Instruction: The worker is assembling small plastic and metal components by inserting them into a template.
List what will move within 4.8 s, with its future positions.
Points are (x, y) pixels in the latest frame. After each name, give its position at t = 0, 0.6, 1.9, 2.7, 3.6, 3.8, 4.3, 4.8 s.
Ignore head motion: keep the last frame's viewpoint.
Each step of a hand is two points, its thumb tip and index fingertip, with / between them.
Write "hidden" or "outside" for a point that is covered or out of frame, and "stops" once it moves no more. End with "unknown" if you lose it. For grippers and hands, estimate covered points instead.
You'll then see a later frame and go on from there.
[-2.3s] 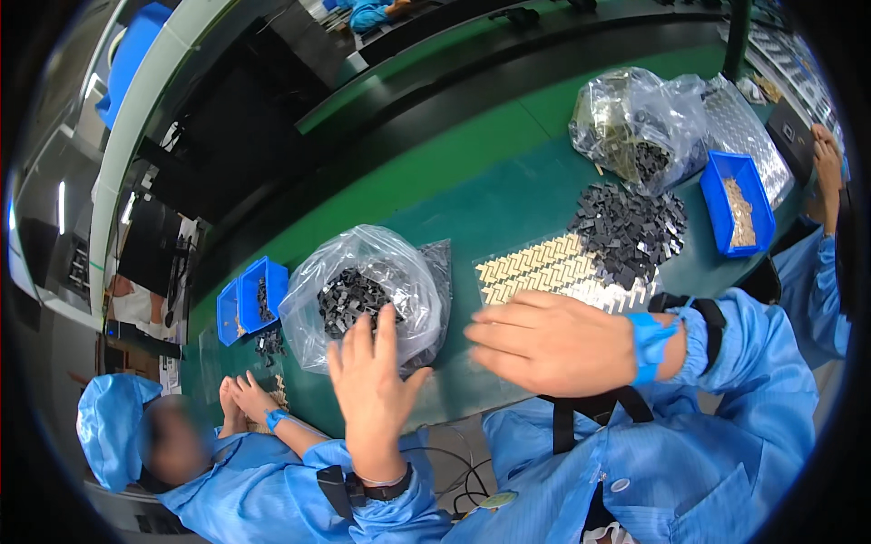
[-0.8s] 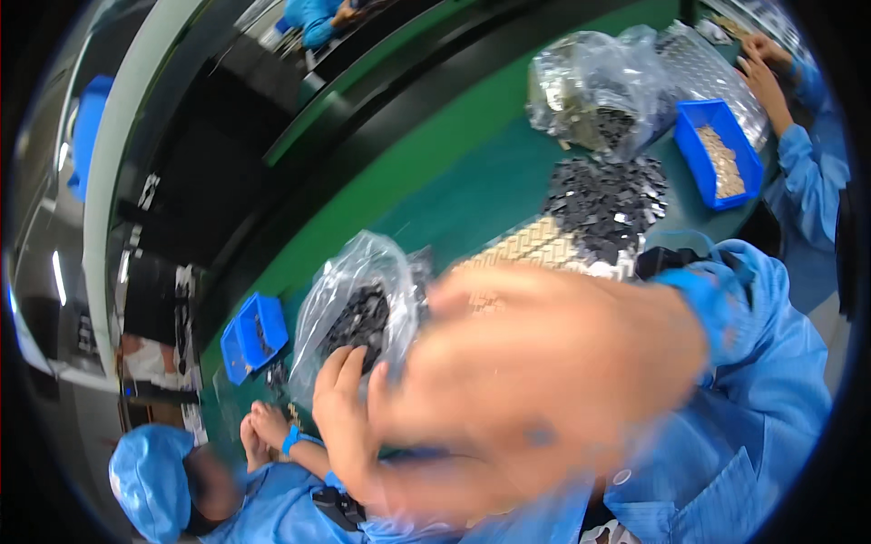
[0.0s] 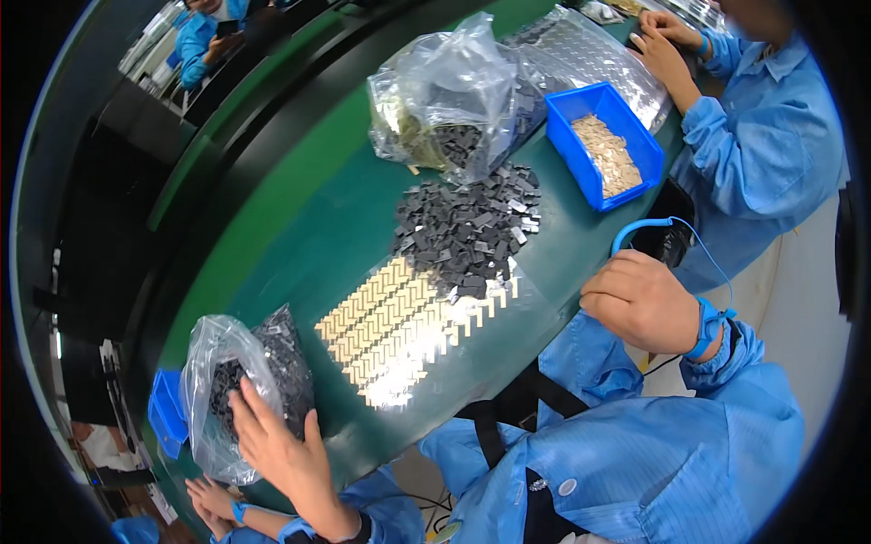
small gold L-shaped adhesive strip: hidden hidden hidden hidden (504, 268) (516, 300) (492, 358) (498, 369)
left hand: (299, 423)/(242, 384) (474, 310)/(489, 277) (484, 351)/(477, 312) (500, 337)/(482, 300) (500, 342)/(485, 317) (498, 344)/(489, 322) (490, 372)/(506, 358) (502, 382)/(508, 371)
right hand: (599, 323)/(588, 307) (540, 314)/(526, 299) (533, 309)/(524, 296) (517, 310)/(513, 293) (517, 274)/(521, 263) (539, 305)/(537, 293) (527, 369)/(522, 358) (521, 374)/(519, 363)

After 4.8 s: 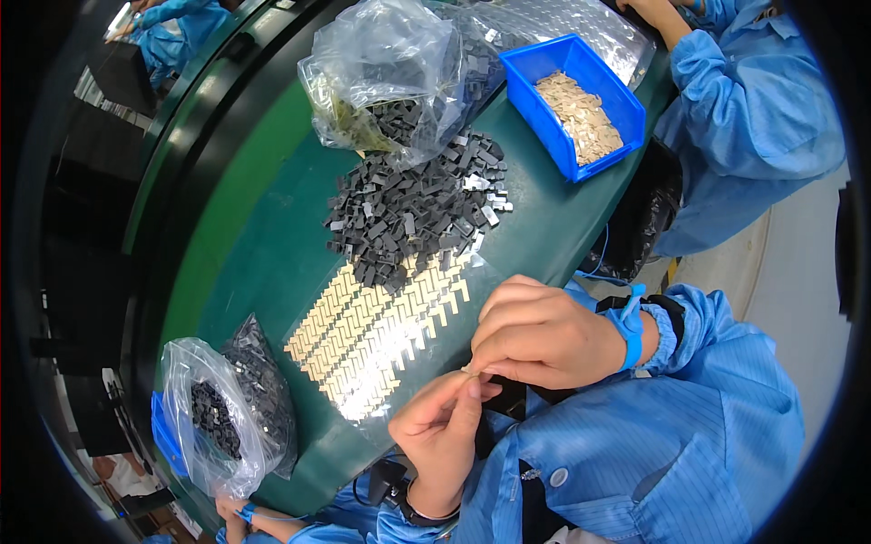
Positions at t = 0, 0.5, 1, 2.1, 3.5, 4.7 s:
small gold L-shaped adhesive strip: (468, 370) (471, 370) (456, 364) (458, 376) hidden (470, 263)
left hand: (476, 382)/(482, 369) (478, 381)/(477, 373) (454, 379)/(464, 365) (458, 387)/(454, 372) (460, 389)/(463, 380) (412, 310)/(397, 281)
right hand: (491, 377)/(488, 365) (489, 379)/(494, 366) (483, 371)/(473, 363) (473, 380)/(464, 371) (592, 137)/(594, 129) (486, 286)/(492, 279)

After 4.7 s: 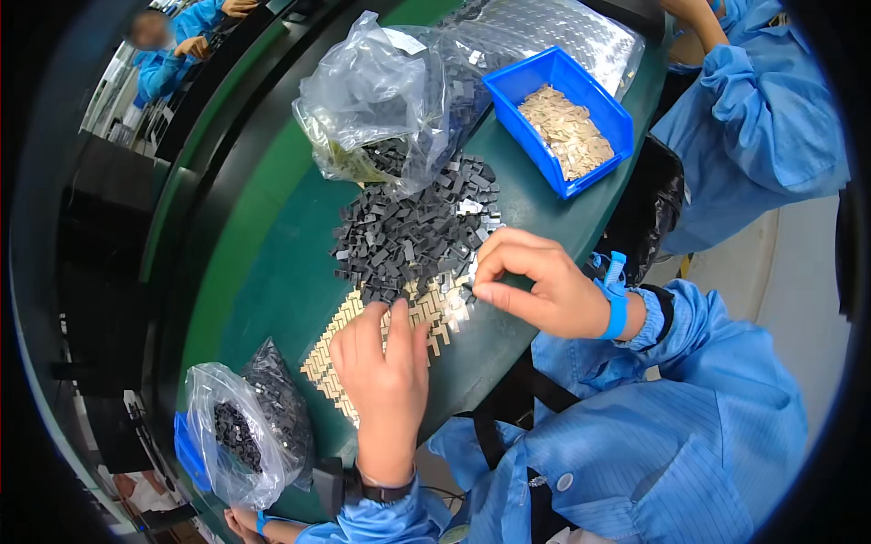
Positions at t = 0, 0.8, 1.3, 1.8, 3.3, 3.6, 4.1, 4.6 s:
small gold L-shaped adhesive strip: (467, 287) (438, 328) (440, 411) (449, 385) (459, 390) (459, 387) hidden hidden
small black plastic piece: hidden (432, 354) (449, 392) (457, 393) (456, 389) stops
left hand: (416, 330)/(399, 305) (412, 364)/(417, 341) (453, 397)/(444, 361) (451, 406)/(462, 375) (467, 404)/(449, 380) (468, 403)/(449, 378) (464, 404)/(450, 379) (458, 400)/(452, 381)
right hand: (482, 308)/(488, 302) (464, 366)/(448, 317) (481, 413)/(455, 403) (472, 403)/(453, 383) (467, 394)/(475, 386) stops

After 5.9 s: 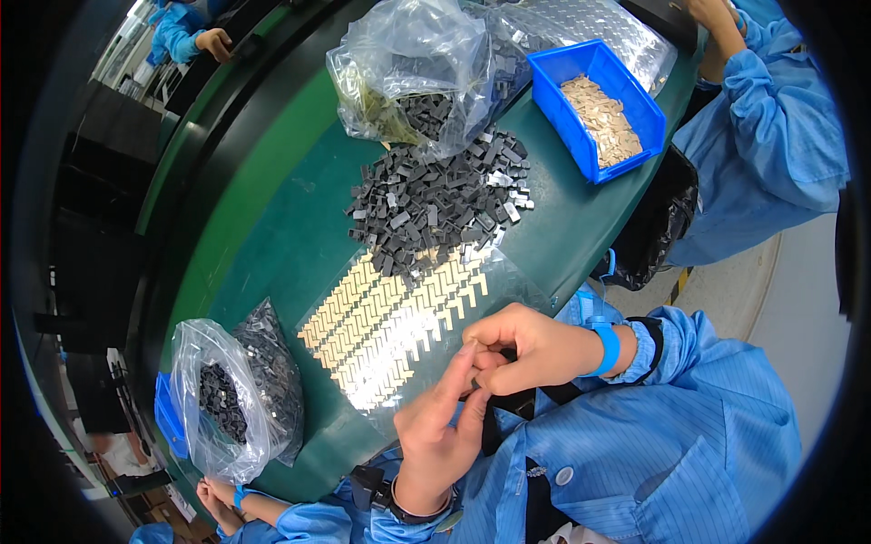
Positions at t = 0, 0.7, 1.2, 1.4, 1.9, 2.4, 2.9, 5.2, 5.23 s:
small gold L-shaped adhesive strip: hidden hidden hidden hidden hidden (430, 321) (449, 375) stops
left hand: (476, 386)/(462, 346) (453, 383)/(470, 358) (190, 471)/(178, 468) (259, 433)/(234, 424) (436, 354)/(417, 306) (442, 358)/(421, 318) (451, 394)/(462, 366) (455, 381)/(449, 367) (456, 381)/(450, 367)
right hand: (476, 388)/(489, 378) (479, 388)/(491, 357) (475, 331)/(481, 316) (457, 350)/(459, 337) (449, 342)/(449, 330) (451, 331)/(446, 318) (484, 389)/(471, 382) (473, 381)/(465, 375) (472, 380)/(464, 376)

